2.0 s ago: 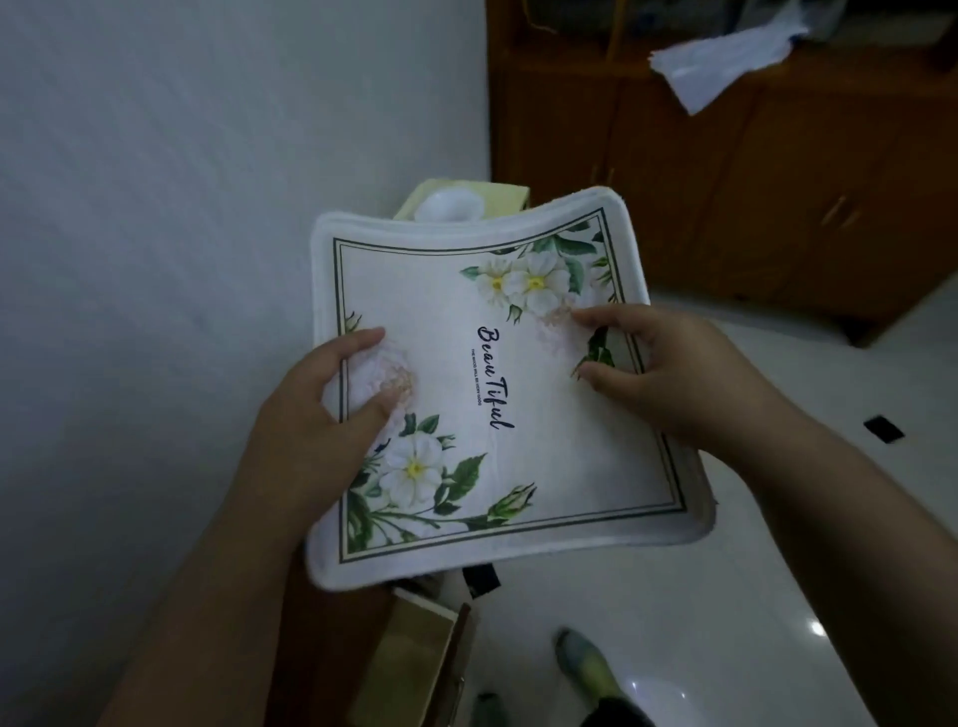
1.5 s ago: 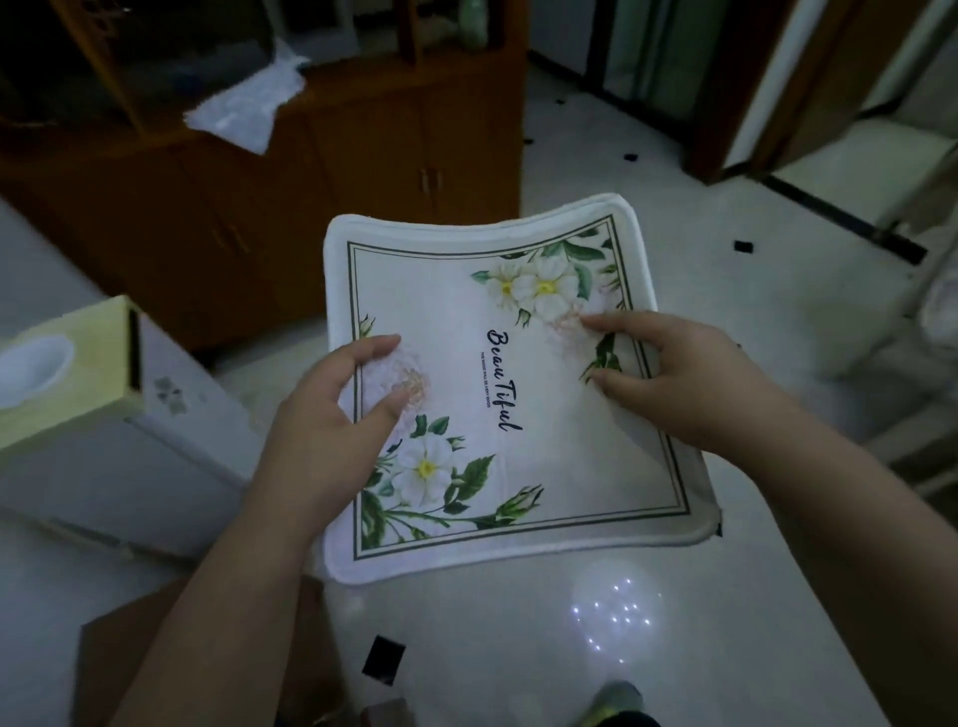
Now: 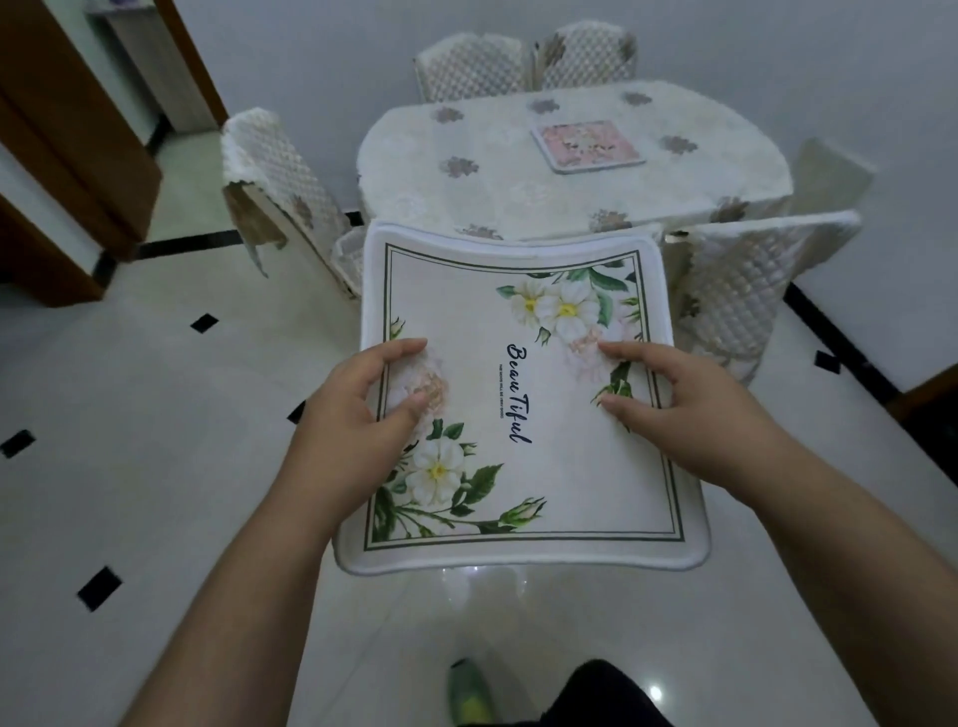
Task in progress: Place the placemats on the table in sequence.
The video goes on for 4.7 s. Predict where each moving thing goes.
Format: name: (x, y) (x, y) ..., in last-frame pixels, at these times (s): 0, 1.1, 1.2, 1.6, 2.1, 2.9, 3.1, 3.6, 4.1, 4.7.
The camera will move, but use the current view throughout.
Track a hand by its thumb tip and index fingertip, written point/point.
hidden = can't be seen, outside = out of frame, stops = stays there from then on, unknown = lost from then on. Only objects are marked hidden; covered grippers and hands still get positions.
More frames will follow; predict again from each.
white-flower placemat with cursive lettering: (519, 397) (712, 200) (719, 187) (725, 153) (711, 102) (674, 93) (652, 109) (614, 124) (610, 132) (601, 134)
stack of floral placemats: (519, 400) (705, 210) (712, 197) (722, 159) (711, 104) (672, 98) (651, 112) (613, 128) (613, 129) (603, 132)
left hand: (424, 391)/(420, 343) (645, 197)/(651, 153) (655, 185)/(661, 142) (668, 151)/(673, 118) (661, 102)/(668, 76) (630, 109)/(628, 76) (613, 119)/(613, 94) (584, 128)/(571, 116) (603, 168)/(582, 151) (585, 175)/(570, 156)
right hand: (604, 401)/(603, 346) (771, 202)/(770, 172) (777, 194)/(778, 162) (773, 156)/(778, 130) (759, 114)/(759, 92) (717, 97)/(703, 81) (699, 114)/(678, 104) (654, 133)/(638, 119) (646, 162)/(641, 145) (636, 168)/(630, 143)

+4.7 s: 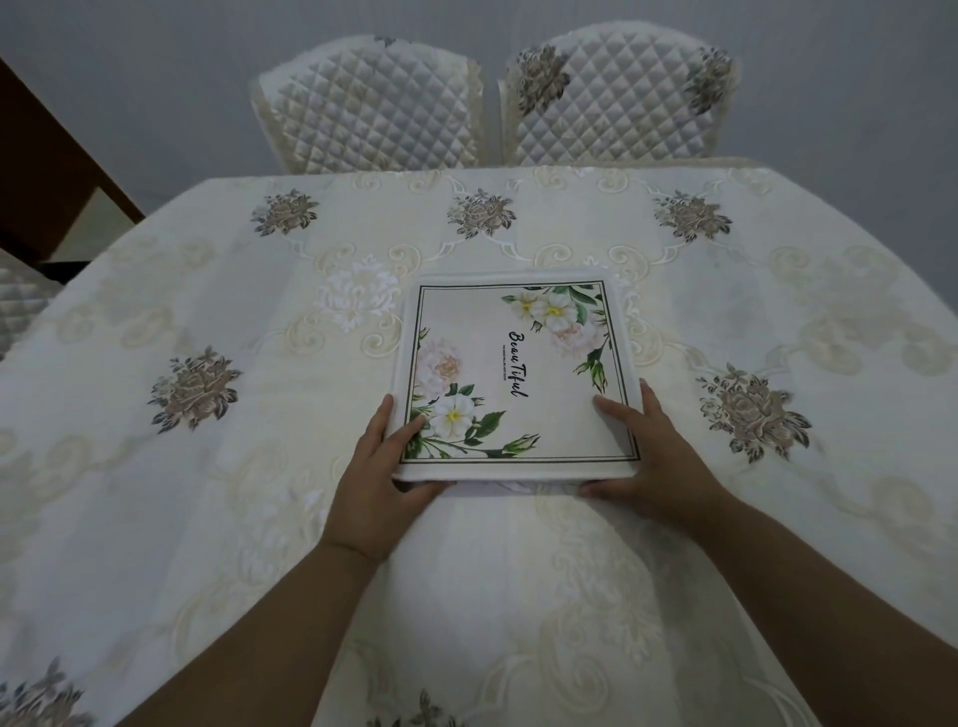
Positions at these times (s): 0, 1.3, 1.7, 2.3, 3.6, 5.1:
white-flower placemat with cursive lettering: (515, 369) (513, 362) (511, 361) (505, 390) hidden outside
stack of floral placemats: (515, 373) (516, 362) (515, 359) (464, 342) stops
left hand: (446, 482)/(422, 420) (443, 474)/(409, 412) (448, 475)/(416, 416) (432, 425)/(440, 409) unknown
right hand: (582, 498)/(594, 398) (572, 483)/(595, 391) (572, 481)/(594, 391) (595, 441)/(612, 433) unknown

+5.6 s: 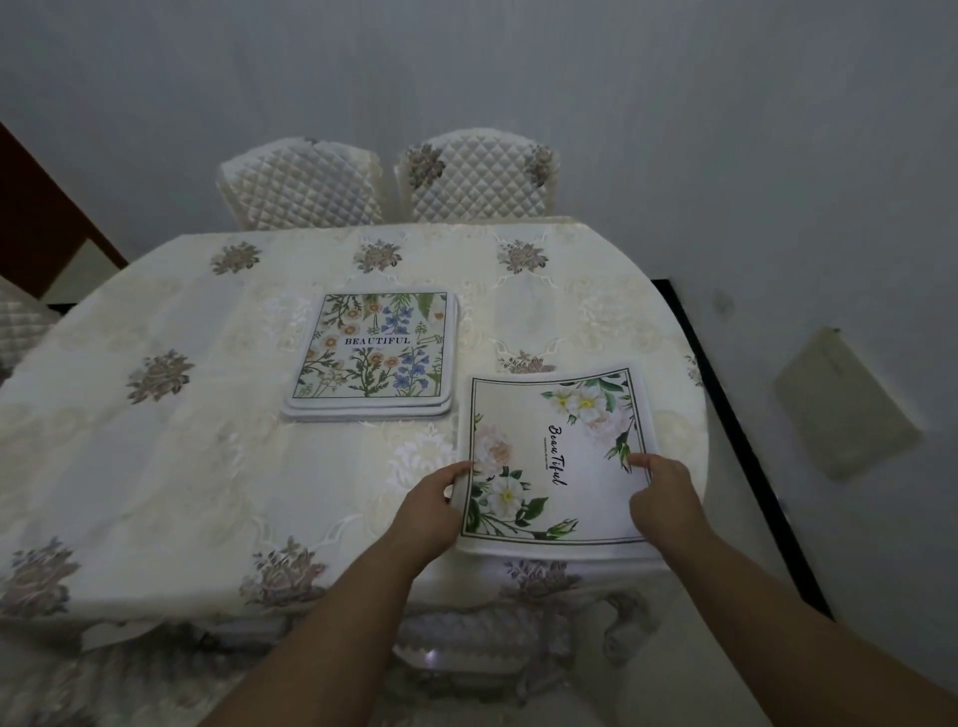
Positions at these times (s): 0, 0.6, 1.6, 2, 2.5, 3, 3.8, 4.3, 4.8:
white-flower placemat with cursive lettering: (555, 457) (542, 462) (542, 466) (541, 465) (541, 465) (540, 465) (531, 464) stops
left hand: (447, 519)/(474, 467) (441, 536)/(453, 480) (434, 470)/(430, 458) (417, 399)/(421, 410) (393, 392)/(399, 398) (462, 467)/(443, 463) (531, 506)/(522, 467) (482, 519)/(462, 477) (513, 418)/(502, 390)
right hand: (650, 503)/(631, 464) (632, 511)/(615, 471) (571, 485)/(591, 451) (516, 490)/(544, 436) (515, 488)/(543, 435) (575, 479)/(600, 447) (539, 516)/(541, 477) (588, 517)/(612, 479) (523, 423)/(526, 395)

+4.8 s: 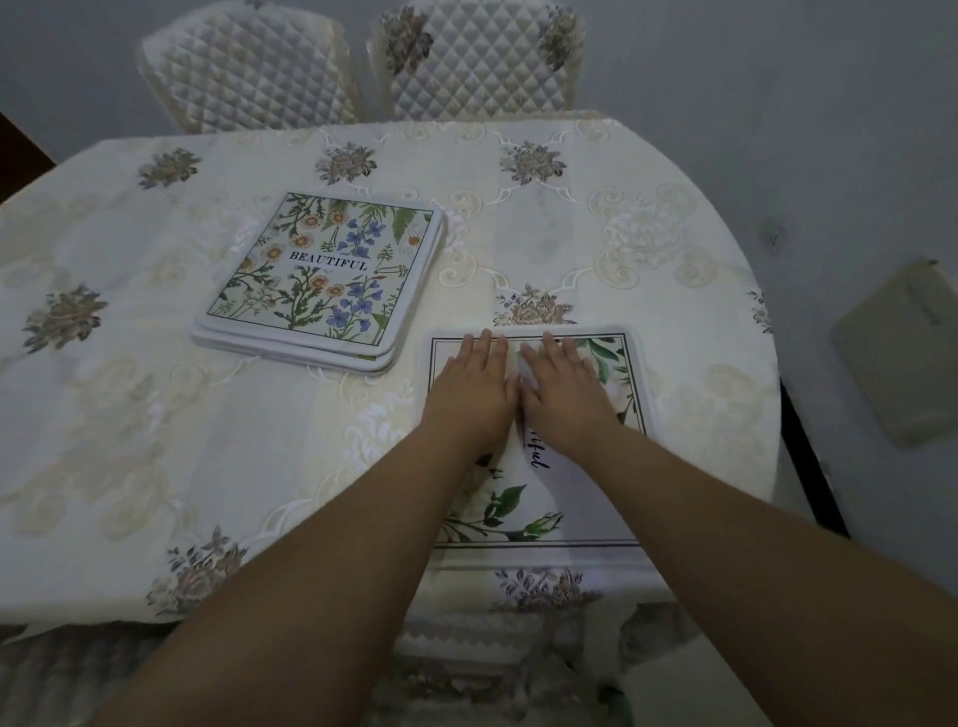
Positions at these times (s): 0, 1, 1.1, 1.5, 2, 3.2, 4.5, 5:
blue and orange wildflower placemat: (328, 265) (322, 263) (322, 260) (315, 262) (340, 304) (576, 474) hidden hidden
left hand: (511, 374)/(497, 336) (360, 361)/(357, 345) (373, 347)/(364, 338) (360, 346)/(360, 339) (405, 359)/(400, 362) (377, 515)/(363, 419) unknown
right hand: (524, 381)/(530, 343) (491, 372)/(500, 327) (463, 380)/(468, 334) (422, 383)/(419, 342) (435, 368)/(440, 330) (822, 605)/(802, 466) unknown

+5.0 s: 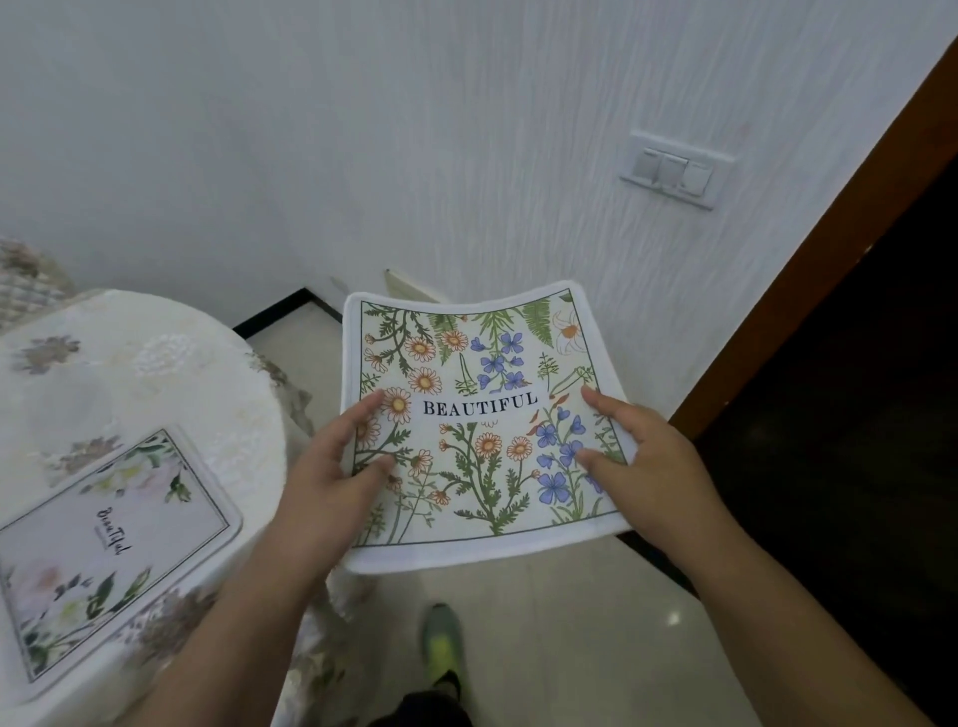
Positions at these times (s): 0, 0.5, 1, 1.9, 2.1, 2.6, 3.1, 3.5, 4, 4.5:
blue and orange wildflower placemat: (481, 417) (440, 281) (335, 225) (237, 162) (232, 158) (166, 136) (90, 127) (53, 133) outside outside
left hand: (392, 454)/(383, 390) (374, 313)/(365, 260) (276, 258)/(264, 213) (203, 197)/(174, 164) (199, 191)/(174, 162) (135, 166)/(109, 138) (77, 156)/(41, 132) (49, 162)/(6, 139) outside outside
right hand: (582, 449)/(586, 389) (520, 304)/(523, 259) (406, 237)/(406, 200) (296, 163)/(279, 140) (287, 157)/(271, 136) (222, 139)/(201, 118) (146, 128)/(115, 111) (104, 131)/(70, 116) (22, 136)/outside outside

